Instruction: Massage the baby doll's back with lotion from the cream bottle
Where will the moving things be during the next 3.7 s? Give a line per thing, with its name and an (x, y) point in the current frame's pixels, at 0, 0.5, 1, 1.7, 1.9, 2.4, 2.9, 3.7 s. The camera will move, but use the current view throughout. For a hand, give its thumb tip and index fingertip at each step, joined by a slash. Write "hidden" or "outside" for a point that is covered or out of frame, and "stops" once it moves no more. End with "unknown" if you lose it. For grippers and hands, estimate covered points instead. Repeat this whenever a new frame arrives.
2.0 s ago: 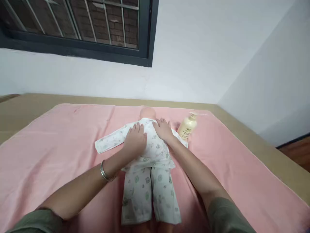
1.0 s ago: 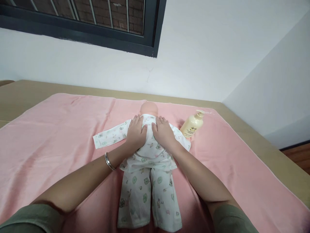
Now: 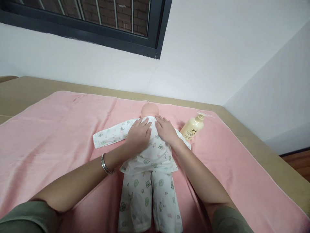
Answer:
left hand: (149, 127)/(151, 121) (146, 128)/(145, 121) (146, 130)/(143, 119) (147, 124)/(152, 119) (151, 131)/(152, 124) (148, 127)/(149, 120) (144, 128)/(144, 119) (146, 130)/(142, 117)
right hand: (156, 122)/(155, 116) (157, 121)/(156, 119) (166, 125)/(167, 133) (149, 133)/(147, 126) (157, 120)/(157, 116) (153, 124)/(150, 120) (162, 127)/(164, 136) (149, 127)/(148, 115)

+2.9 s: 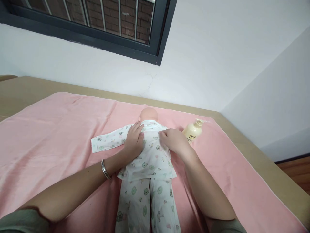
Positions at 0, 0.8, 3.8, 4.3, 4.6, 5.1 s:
left hand: (143, 133)/(143, 124) (145, 135)/(142, 122) (196, 209)/(197, 201) (187, 125)/(194, 126) (186, 114)/(189, 121) (153, 111)/(158, 111)
right hand: (161, 133)/(163, 141) (149, 132)/(148, 120) unknown

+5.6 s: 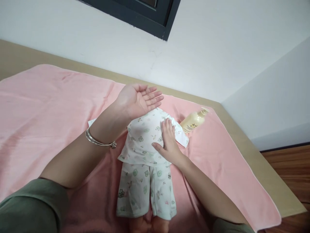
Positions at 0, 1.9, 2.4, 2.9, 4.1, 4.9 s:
right hand: (152, 143)/(164, 120) (159, 134)/(156, 105) (206, 153)/(222, 91) unknown

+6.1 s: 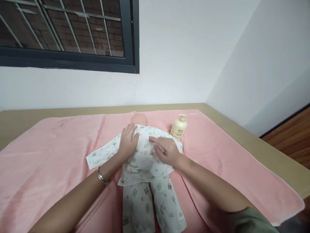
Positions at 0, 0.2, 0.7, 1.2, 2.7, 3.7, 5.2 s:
left hand: (138, 131)/(138, 125) (139, 131)/(140, 124) (137, 131)/(139, 126) (137, 134)/(138, 129) (140, 139)/(139, 131) (140, 135)/(140, 129) (138, 130)/(138, 126)
right hand: (155, 143)/(147, 136) (147, 131)/(143, 125) (139, 143)/(136, 132) (140, 144)/(138, 134) (142, 131)/(140, 124) (142, 130)/(142, 123) unknown

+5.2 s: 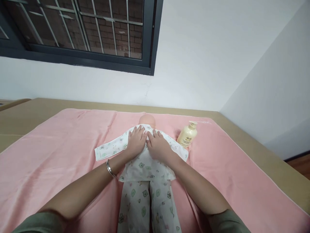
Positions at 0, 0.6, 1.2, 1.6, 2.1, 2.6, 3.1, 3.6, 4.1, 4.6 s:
baby doll in white patterned pajamas: (148, 168) (149, 169) (149, 169) (148, 169) (149, 174) (147, 171) stops
left hand: (145, 131)/(146, 128) (145, 139)/(147, 131) (142, 140)/(134, 128) (138, 136)/(128, 123) (153, 135)/(138, 119) (169, 118)/(166, 111) (178, 118)/(187, 123) (177, 129)/(187, 137) (130, 112)/(157, 115) (137, 134)/(171, 144)

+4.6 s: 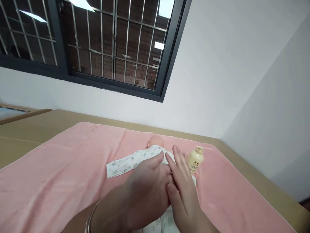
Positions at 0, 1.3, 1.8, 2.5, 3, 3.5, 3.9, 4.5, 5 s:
left hand: (169, 152)/(195, 163) (175, 162)/(183, 157) unknown
right hand: (170, 182)/(170, 154) (167, 175)/(161, 158) (161, 178)/(167, 151) (170, 170)/(176, 141) (156, 181)/(154, 159) (145, 173)/(149, 151) (156, 163)/(152, 155) (158, 168)/(152, 160) (162, 170)/(156, 161)

